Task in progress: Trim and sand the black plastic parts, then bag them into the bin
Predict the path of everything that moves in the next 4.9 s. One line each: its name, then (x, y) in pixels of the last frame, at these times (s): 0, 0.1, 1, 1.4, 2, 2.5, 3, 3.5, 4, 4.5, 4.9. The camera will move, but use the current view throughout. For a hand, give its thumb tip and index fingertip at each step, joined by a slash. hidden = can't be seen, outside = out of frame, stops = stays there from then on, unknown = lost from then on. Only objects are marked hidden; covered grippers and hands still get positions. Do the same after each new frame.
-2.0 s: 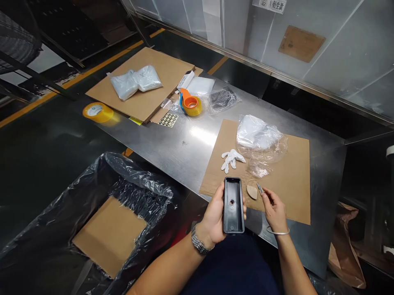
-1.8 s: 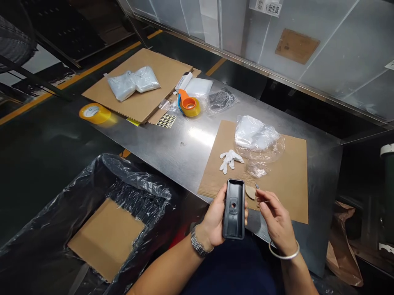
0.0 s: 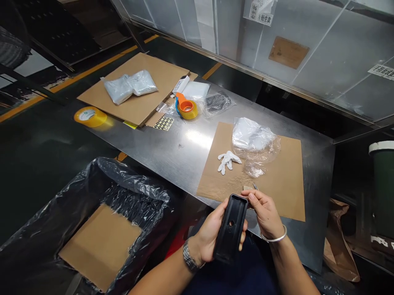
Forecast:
black plastic shell: (231, 229) (230, 227) (240, 219) (243, 220) (243, 220) (241, 220) (237, 218) (229, 205) (231, 191) (230, 188) (230, 185)
small clear plastic bag: hidden hidden hidden hidden hidden hidden hidden hidden (258, 148) (258, 147) (233, 180)
left hand: (228, 198)/(247, 220) (228, 199)/(246, 224) (237, 209)/(245, 202) (235, 236)/(244, 211) (235, 233)/(245, 212) (237, 224)/(244, 214) (229, 206)/(239, 216) (224, 194)/(230, 198) (227, 188)/(226, 183) (230, 177)/(229, 173) (230, 173)/(235, 172)
right hand: (248, 194)/(241, 195) (248, 200)/(241, 194) (247, 200)/(242, 190) (252, 198)/(246, 189) (250, 197)/(246, 189) (248, 198)/(245, 189) (245, 185)/(249, 202) (236, 174)/(234, 185) (251, 144)/(253, 142) (249, 149)/(251, 146) (236, 185)/(234, 178)

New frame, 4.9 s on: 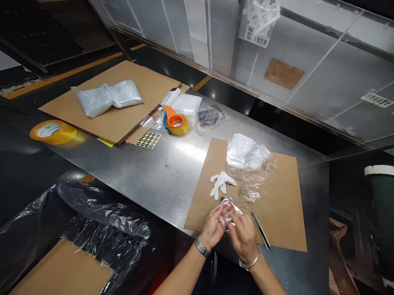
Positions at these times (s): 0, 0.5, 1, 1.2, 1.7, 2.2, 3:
black plastic shell: (225, 205) (225, 205) (225, 205) (225, 205) (225, 213) (220, 236) (219, 225)
small clear plastic bag: (229, 213) (223, 227) (207, 230) (204, 225) (193, 219) (197, 216) (212, 220)
left hand: (225, 204)/(231, 202) (212, 224)/(215, 218) (207, 238)/(207, 231) (203, 239)/(209, 231) (194, 226)/(198, 220) (202, 214)/(204, 211) (214, 234)/(218, 232)
right hand: (232, 221)/(230, 211) (233, 229)/(236, 236) (218, 234)/(218, 240) (208, 241)/(206, 246) (225, 223)/(228, 225) (227, 240)/(224, 239) (225, 230)/(226, 228)

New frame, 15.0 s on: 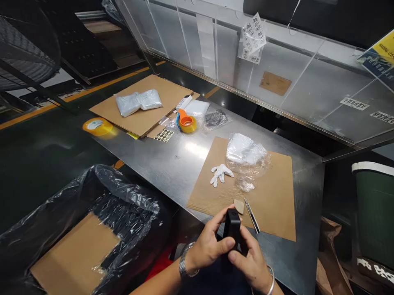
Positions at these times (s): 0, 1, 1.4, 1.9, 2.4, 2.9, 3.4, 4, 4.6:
black plastic shell: (231, 234) (223, 237) (225, 248) (222, 245) (215, 230) (224, 241) (220, 244) (220, 250) (216, 245)
beige sanding sponge: (239, 206) (234, 206) (235, 236) (235, 244) (228, 248) (234, 237) (230, 238) (231, 233) (221, 285)
left hand: (232, 242)/(234, 207) (228, 248)/(233, 218) (230, 260)/(236, 243) (234, 254)/(233, 261) (212, 203)/(224, 201) (213, 206)/(229, 202) (210, 209)/(225, 204) (218, 215)/(223, 215) (216, 212)/(217, 211)
right hand: (231, 254)/(228, 223) (231, 207)/(234, 201) (237, 242)/(231, 217) (239, 265)/(229, 235) (234, 262)/(228, 236) (237, 250)/(236, 228) (233, 250)/(230, 228) (234, 243)/(231, 223) outside/(213, 269)

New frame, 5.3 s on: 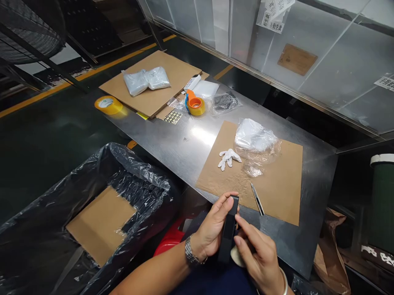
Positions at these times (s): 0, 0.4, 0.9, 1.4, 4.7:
black plastic shell: (228, 229) (227, 228) (228, 232) (229, 247) hidden
beige sanding sponge: (238, 256) (234, 254) (235, 256) (248, 260) hidden
left hand: (233, 198)/(236, 195) (233, 198)/(234, 193) (236, 201)/(239, 197) (244, 212)/(246, 211) unknown
right hand: (239, 240)/(236, 219) (237, 242)/(234, 221) (238, 242)/(235, 234) (240, 240)/(237, 243) outside

